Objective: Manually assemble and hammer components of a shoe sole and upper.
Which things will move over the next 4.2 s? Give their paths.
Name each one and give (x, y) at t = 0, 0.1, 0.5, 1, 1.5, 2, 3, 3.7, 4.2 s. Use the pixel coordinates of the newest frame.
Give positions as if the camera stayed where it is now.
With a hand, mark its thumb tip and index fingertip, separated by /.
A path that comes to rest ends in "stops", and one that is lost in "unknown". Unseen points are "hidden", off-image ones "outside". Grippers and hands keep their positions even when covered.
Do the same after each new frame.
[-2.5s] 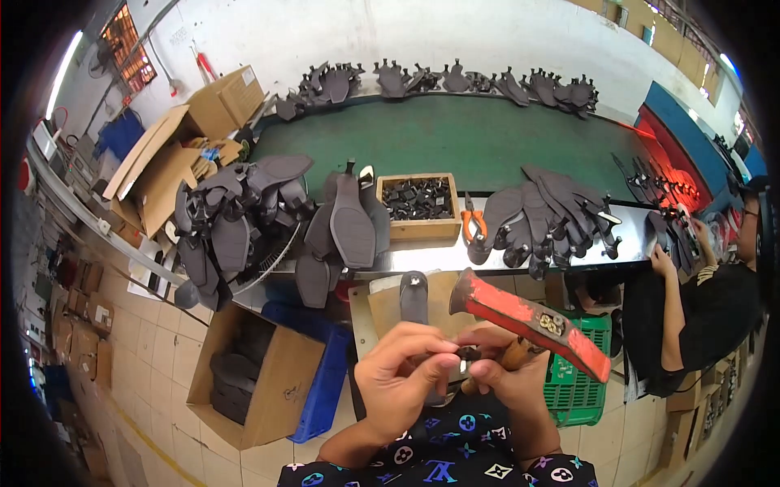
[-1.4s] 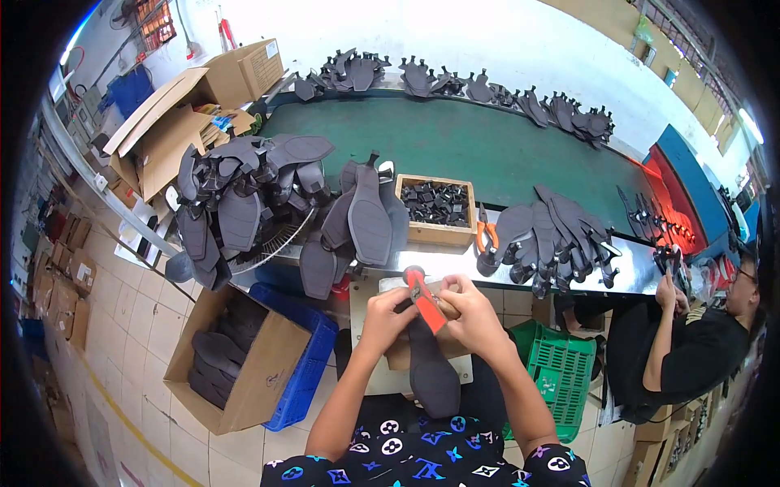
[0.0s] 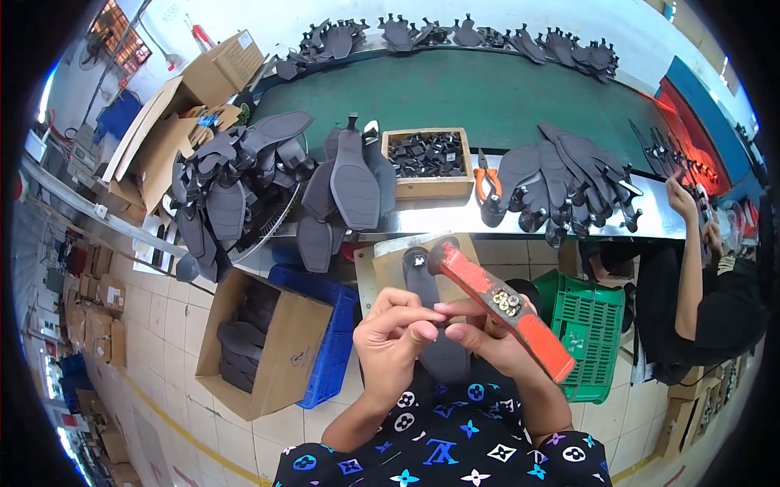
red-headed hammer with wooden handle: (502, 309) (497, 303) (473, 283) (458, 247) (441, 258) (481, 265) (474, 275) (441, 298) (441, 298)
black high-heeled shoe sole: (436, 329) (436, 329) (436, 329) (442, 327) (444, 328) (442, 329) (441, 325) (447, 465) outside
small black heel tip: (441, 324) (433, 323) (422, 298) (423, 255) (424, 259) (427, 261) (426, 260) (475, 419) (483, 460)
left hand: (433, 322)/(435, 317) (428, 324)/(424, 318) (413, 296)/(411, 291) (429, 271)/(424, 253) (426, 270)/(421, 251) (426, 273)/(427, 255) (426, 283)/(425, 257) (456, 430)/(472, 435) (450, 474)/(462, 471)
right hand: (445, 332)/(442, 308) (438, 332)/(435, 309) (423, 303)/(425, 280) (436, 259)/(433, 245) (435, 268)/(432, 252) (470, 284)/(469, 255) (467, 288)/(466, 248) (482, 423)/(463, 400) (476, 471)/(478, 438)

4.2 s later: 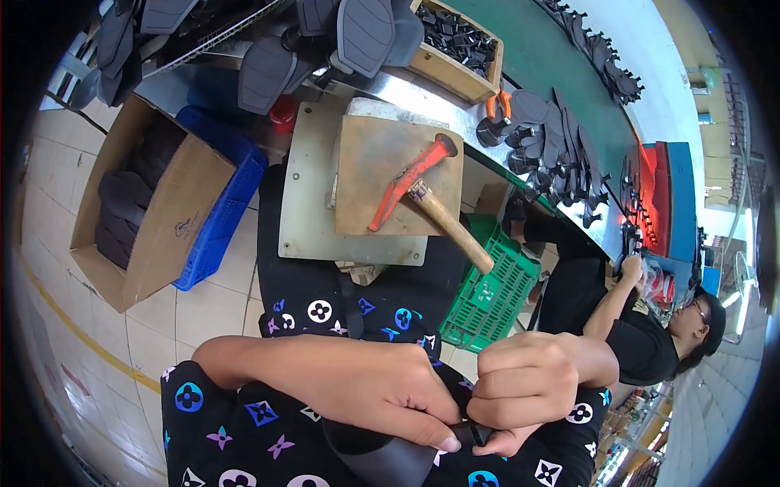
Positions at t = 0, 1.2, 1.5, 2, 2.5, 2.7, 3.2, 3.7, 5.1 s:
black high-heeled shoe sole: (392, 448) (400, 357) (408, 172) (389, 5) (419, 30) (400, 33) (418, 40) outside hidden
small black heel tip: (477, 432) (444, 276) hidden hidden hidden hidden hidden hidden hidden
bunch of black heeled soles: (335, 37) (335, 37) (335, 37) (335, 37) (373, 34) (350, 38) (357, 30) outside hidden
left hand: (436, 449)/(434, 439) (437, 318)/(448, 299) (415, 77)/(420, 44) (252, 28)/(240, 42) (348, 12)/(336, 35) outside/(328, 23) outside/(365, 10) outside unknown
right hand: (474, 447)/(474, 406) (476, 339)/(454, 238) (418, 149)/(403, 117) outside/(398, 2) (415, 12)/(424, 33) (395, 13)/(397, 37) (395, 17)/(403, 33) outside unknown

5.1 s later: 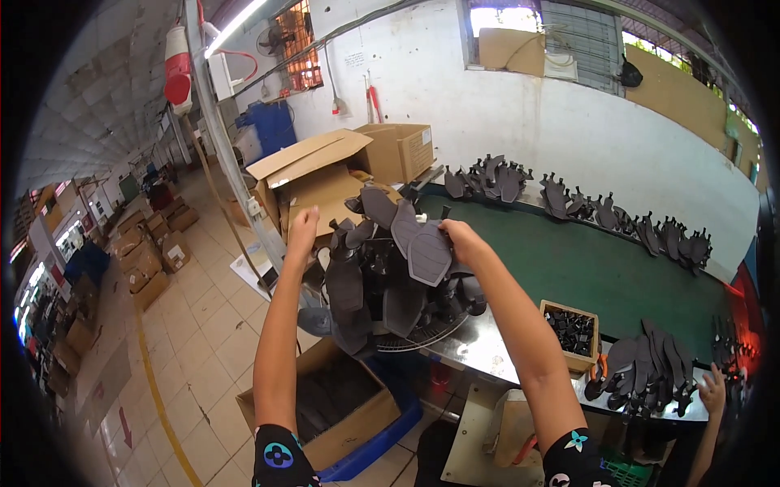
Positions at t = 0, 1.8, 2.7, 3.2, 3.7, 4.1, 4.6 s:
red-headed hammer with wooden handle: (531, 448) (531, 448) (531, 448) (531, 448) (531, 448) (531, 448) (562, 454)
black high-heeled shoe sole: (429, 248) (433, 258) (438, 252) (452, 259) stops
bunch of black heeled soles: (392, 225) (383, 240) (387, 235) (393, 236) hidden hidden hidden
black high-heeled shoe sole: hidden hidden hidden hidden (626, 358) (651, 367) (573, 454)
left hand: (319, 214)/(319, 217) (324, 280)/(328, 282) (327, 284)/(325, 291) (295, 262)/(294, 270) (405, 416)/(406, 403) (525, 441)/(534, 428) (545, 449)/(539, 424)
right hand: (428, 226)/(428, 236) (432, 239)/(433, 239) (434, 230)/(436, 238) (463, 226)/(464, 231) (659, 415)/(655, 418) (644, 353)/(648, 355) (607, 446)/(584, 429)

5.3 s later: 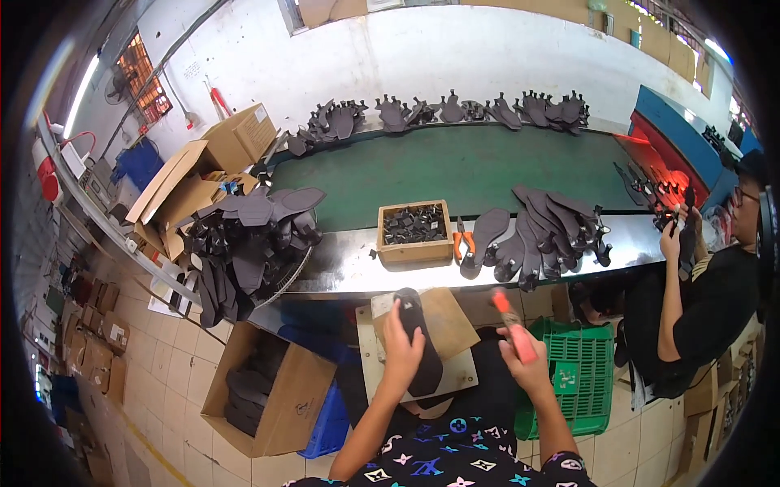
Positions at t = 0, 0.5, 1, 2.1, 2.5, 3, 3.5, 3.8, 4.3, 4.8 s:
red-headed hammer with wooden handle: (517, 337) (524, 348) (536, 351) (470, 316) (448, 268) (419, 300) (451, 306) (506, 321) (466, 313) (431, 330)
black high-heeled shoe sole: (419, 345) (418, 354) (406, 344) (406, 344) (423, 357) (429, 364) (431, 364) (428, 358) (429, 365) (421, 411)
small black heel tip: (373, 254) (373, 254) hidden (437, 343) (431, 296) (431, 300) (431, 304) (432, 307) (433, 313) (434, 364)
left hand: (420, 330)/(396, 300) (429, 307)/(405, 284) (376, 260)/(377, 253) (434, 337)/(426, 324) (429, 304)/(426, 292) (429, 309)/(423, 296) (427, 311)/(428, 299) (432, 323)/(391, 275) (428, 319)/(421, 290) (430, 381)/(440, 384)
right hand: (501, 346)/(503, 334) (498, 357)/(493, 352) (499, 357)/(492, 356) (445, 342)/(442, 333) (436, 292)/(434, 286) (433, 305)/(433, 295) (448, 327)/(451, 299) (459, 342)/(459, 306) (460, 326)/(459, 300) (436, 349)/(425, 330)

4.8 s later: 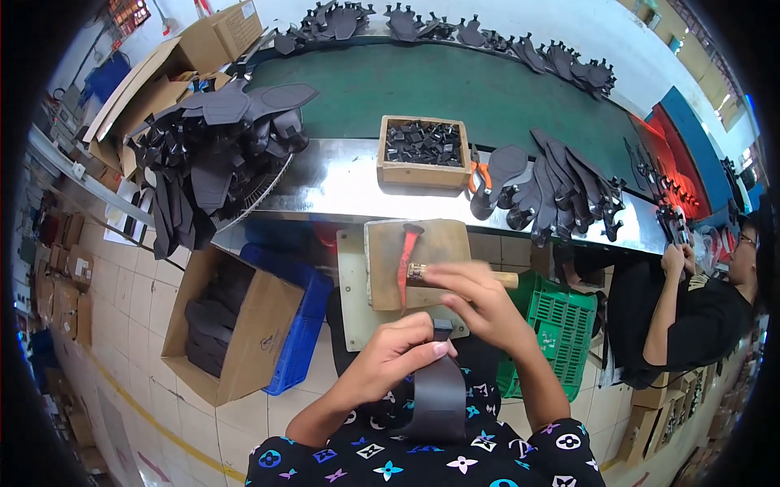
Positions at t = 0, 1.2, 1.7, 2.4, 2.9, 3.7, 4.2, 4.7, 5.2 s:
red-headed hammer with wooden handle: (427, 273) (427, 273) (427, 273) (434, 281) (503, 313) (531, 328) (577, 262) (546, 235) (428, 207)
black high-heeled shoe sole: (436, 396) (325, 140) (329, 170) stops
small black heel tip: (442, 326) (271, 201) hidden hidden hidden hidden hidden hidden hidden
black high-heeled shoe sole: hidden (600, 183) (606, 151) (353, 261) (328, 260) (429, 301) (429, 301) (429, 301) (417, 309)
small black heel tip: hidden hidden hidden hidden hidden hidden (487, 226) (476, 277) (454, 261)
left hand: (442, 352)/(449, 352) (289, 195)/(282, 192) (431, 234)/(395, 175) (408, 250)/(384, 220) (316, 249)/(309, 242) (392, 149)/(387, 142) (476, 223)/(479, 211) (454, 270)/(455, 247) (424, 238)/(419, 222)
right hand: (443, 305)/(432, 279) (592, 211)/(599, 209) (546, 162)/(545, 157) (444, 298)/(468, 276) (492, 324)/(506, 313) (509, 323)/(502, 325) (531, 277)/(524, 255) (485, 281)/(483, 272) (431, 229)/(432, 217)

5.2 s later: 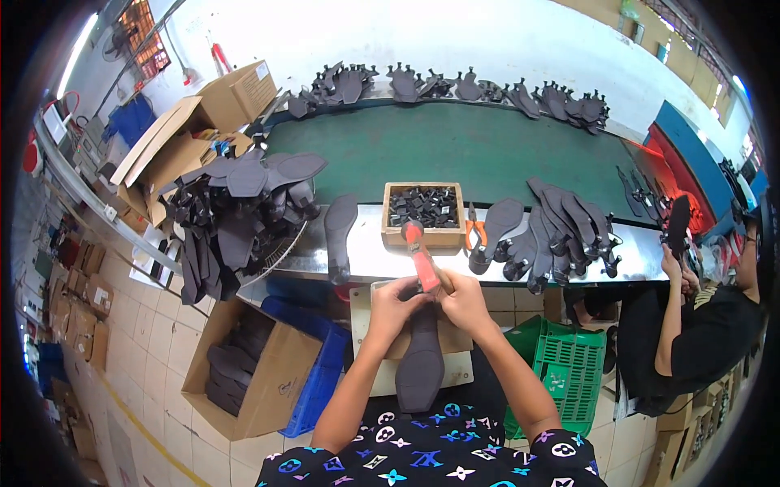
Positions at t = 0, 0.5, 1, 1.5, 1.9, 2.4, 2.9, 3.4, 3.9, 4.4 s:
red-headed hammer with wooden handle: (427, 268) (404, 314) (455, 280) (448, 294) (466, 305) (422, 336) (422, 336) (422, 336) (497, 301) (474, 283)
black high-heeled shoe sole: (420, 359) (422, 364) (423, 361) (425, 357) (424, 363) (430, 443) (440, 471) (441, 446) (432, 352) (439, 353)
small black heel tip: (445, 315) (433, 305) (424, 297) (425, 281) (427, 297) (438, 385) (457, 414) (452, 388) (410, 297) hidden
left hand: (425, 296)/(421, 281) (418, 302)/(419, 289) (423, 304)/(425, 289) (430, 314)/(405, 268) (429, 317)/(426, 297) (436, 405)/(451, 413) (453, 434)/(470, 448) (448, 402)/(462, 411) (412, 309)/(409, 292) (428, 326)/(406, 284)
right hand: (430, 288)/(431, 277) (438, 305)/(430, 297) (456, 328)/(463, 293) (464, 339)/(463, 302) (477, 343)/(477, 308) (439, 370)/(424, 359) (472, 408)/(437, 414) (451, 363)/(464, 329) (504, 344)/(506, 347) (492, 338)/(500, 340)

